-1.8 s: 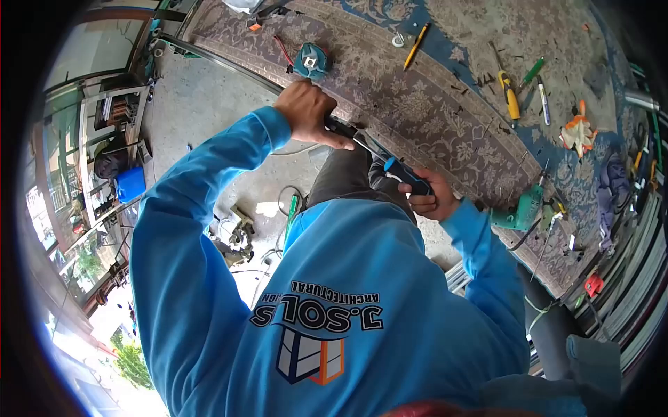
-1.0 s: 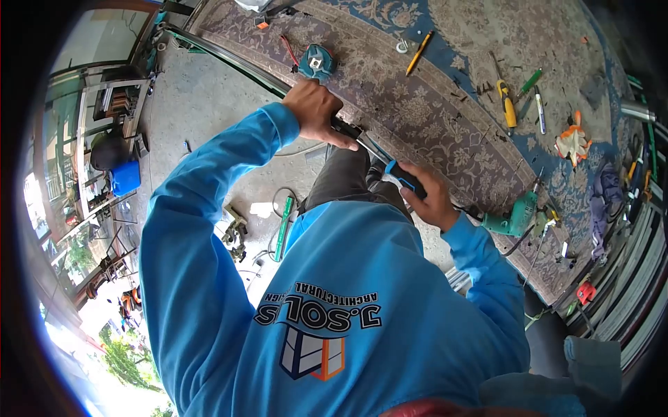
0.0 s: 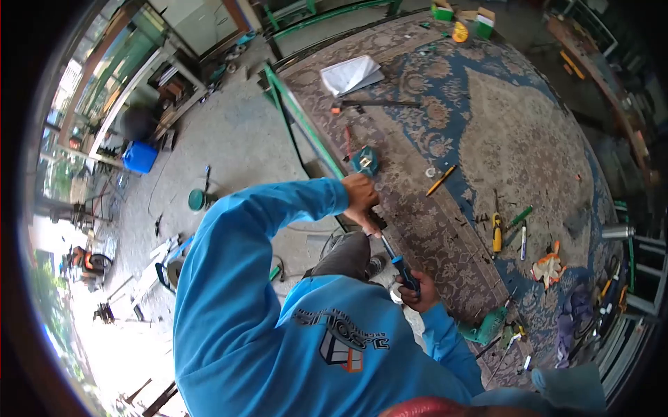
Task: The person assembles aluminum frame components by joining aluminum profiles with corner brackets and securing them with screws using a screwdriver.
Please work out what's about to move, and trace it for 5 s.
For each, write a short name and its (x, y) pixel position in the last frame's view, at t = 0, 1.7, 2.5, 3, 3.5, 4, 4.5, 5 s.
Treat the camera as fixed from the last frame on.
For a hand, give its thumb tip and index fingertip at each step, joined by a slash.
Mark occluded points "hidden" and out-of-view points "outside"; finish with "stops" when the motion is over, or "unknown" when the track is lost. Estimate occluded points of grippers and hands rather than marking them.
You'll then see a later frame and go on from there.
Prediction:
blue and black screwdriver: (399, 263) (395, 262) (394, 261) (395, 261) (397, 262) (405, 268) (473, 222) (473, 222)
dark aluminum frame with green film: (311, 136) (318, 143) (322, 145) (321, 145) (320, 144) (320, 144) (313, 141) (288, 135)
left hand: (373, 233)/(361, 202) (371, 235)/(361, 207) (377, 235)/(367, 209) (377, 235)/(366, 210) (380, 235)/(367, 209) (376, 233)/(365, 209) (277, 100)/(268, 90) (240, 63)/(259, 68)
right hand: (414, 275)/(403, 266) (416, 275)/(399, 266) (411, 276)/(407, 260) (407, 281)/(399, 267) (417, 276)/(407, 261) (425, 283)/(420, 265) (418, 250)/(421, 240) (343, 233)/(336, 236)

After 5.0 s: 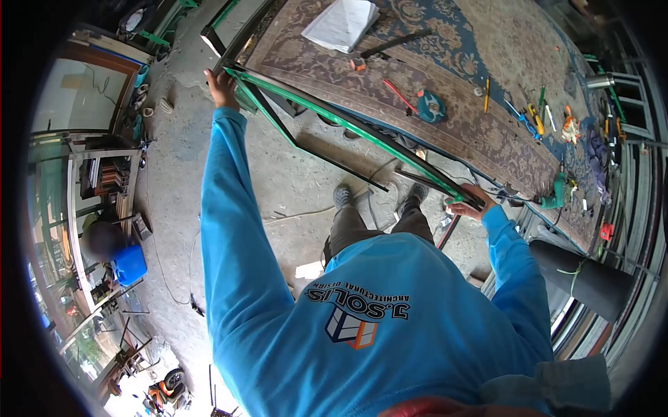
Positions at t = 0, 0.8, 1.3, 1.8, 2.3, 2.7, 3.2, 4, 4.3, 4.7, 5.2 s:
dark aluminum frame with green film: (339, 120) (151, 319) (198, 350) (107, 94) (328, 138) (377, 105) (394, 93) (415, 97) (412, 95) (415, 97) (417, 97)
small white roller wheel: (477, 92) (477, 92) (477, 92) (477, 92) (477, 92) (477, 92) (479, 92) (466, 136) (469, 138) stops
right hand: (464, 184)/(455, 190) (249, 208)/(249, 199) (150, 178)/(141, 146) (296, 84)/(309, 59) (424, 188)/(430, 180) (447, 180)/(449, 164) (485, 98)/(484, 82) (480, 142)/(474, 133) (482, 143)/(476, 134) (482, 139)/(474, 132) (486, 139)/(476, 133)

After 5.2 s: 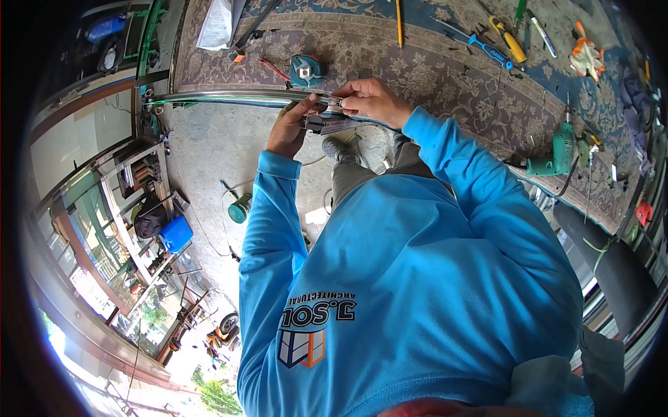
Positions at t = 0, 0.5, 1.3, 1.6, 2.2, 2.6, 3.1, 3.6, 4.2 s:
blue and black screwdriver: (475, 41) (475, 41) (475, 41) (475, 41) (475, 41) (475, 41) (475, 41) (473, 41) (386, 152)
dark aluminum frame with green film: (236, 97) (236, 97) (231, 98) (224, 113) (228, 131) (223, 137) (225, 125) (248, 127) (265, 126)
left hand: (311, 98)/(319, 99) (310, 101)/(318, 100) (294, 98)/(310, 99) (280, 115)/(294, 111) (286, 131)/(297, 127) (289, 133)/(299, 130) (283, 128)/(299, 116) (277, 130)/(292, 114) (274, 133)/(290, 118)
right hand: (343, 103)/(332, 98) (335, 104)/(327, 102) (324, 122)/(321, 101) (322, 139)/(316, 114) (322, 149)/(317, 129) (319, 153)/(314, 131) (332, 142)/(318, 114) (481, 68)/(483, 51) (411, 168)/(395, 149)

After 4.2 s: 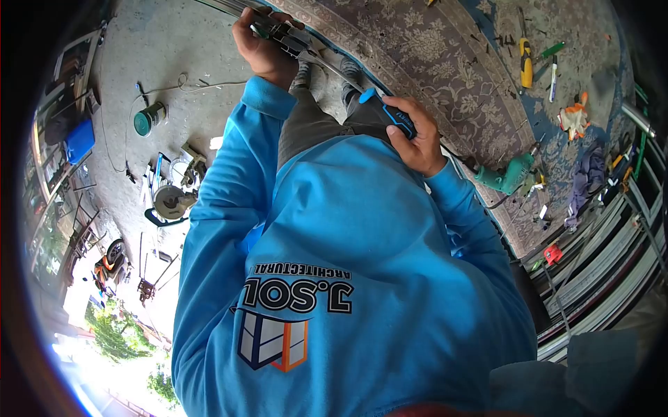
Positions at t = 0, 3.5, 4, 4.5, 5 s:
blue and black screwdriver: (371, 97) (370, 52) stops
dark aluminum frame with green film: (232, 6) outside outside outside outside
left hand: (237, 19)/(269, 9) outside outside outside outside
right hand: (394, 128)/(388, 99) (391, 82)/(377, 60) (404, 73)/(380, 60) (405, 72)/(373, 71) (396, 80)/(380, 54)

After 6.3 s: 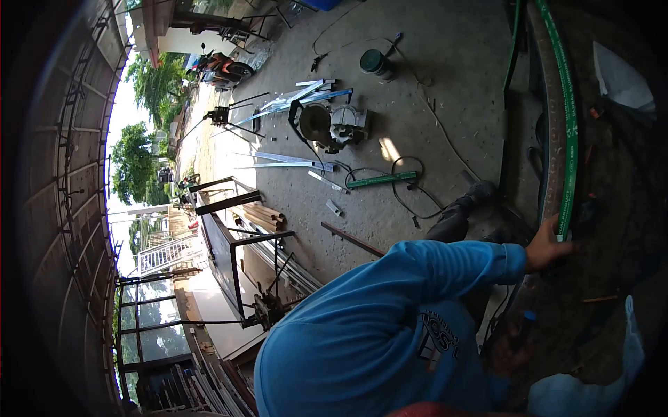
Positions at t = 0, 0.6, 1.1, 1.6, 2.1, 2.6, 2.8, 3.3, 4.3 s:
dark aluminum frame with green film: (568, 115) (572, 131) (589, 153) (587, 159) (592, 155) (591, 159) (590, 158) (587, 159) (582, 160)
left hand: (575, 248)/(578, 218) (576, 243)/(578, 228) (574, 243)/(570, 239) (578, 238)/(574, 234) (574, 242)/(572, 243) (576, 239)/(573, 242) (575, 241)/(573, 241) (578, 228)/(573, 233) (568, 226)/(567, 230)
right hand: (525, 333)/(523, 313) (524, 333)/(530, 314) (533, 339)/(530, 317) (528, 339)/(534, 319) (530, 339)/(539, 316) (535, 334)/(542, 313) stops

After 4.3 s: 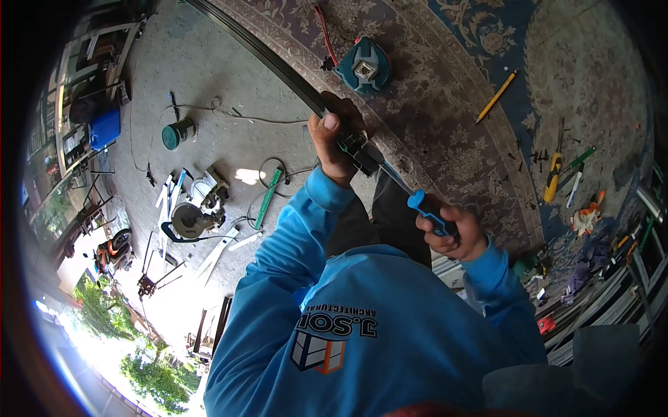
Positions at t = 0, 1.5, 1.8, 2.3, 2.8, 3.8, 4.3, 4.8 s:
dark aluminum frame with green film: (263, 54) (258, 30) (254, 30) (247, 38) (249, 34) (244, 49) (238, 58) (182, 36)
left hand: (324, 117)/(343, 112) (327, 130)/(328, 96) (324, 127)/(330, 97) (322, 128)/(328, 103) (315, 129)/(332, 99) (321, 133)/(329, 108) (321, 139)/(328, 109) (315, 142)/(321, 107)
right hand: (435, 220)/(419, 197) (432, 222)/(427, 182) (432, 222)/(429, 182) (438, 220)/(430, 182) (429, 222)/(431, 181) (448, 220)/(429, 190) (440, 223)/(438, 184) (446, 224)/(425, 199)

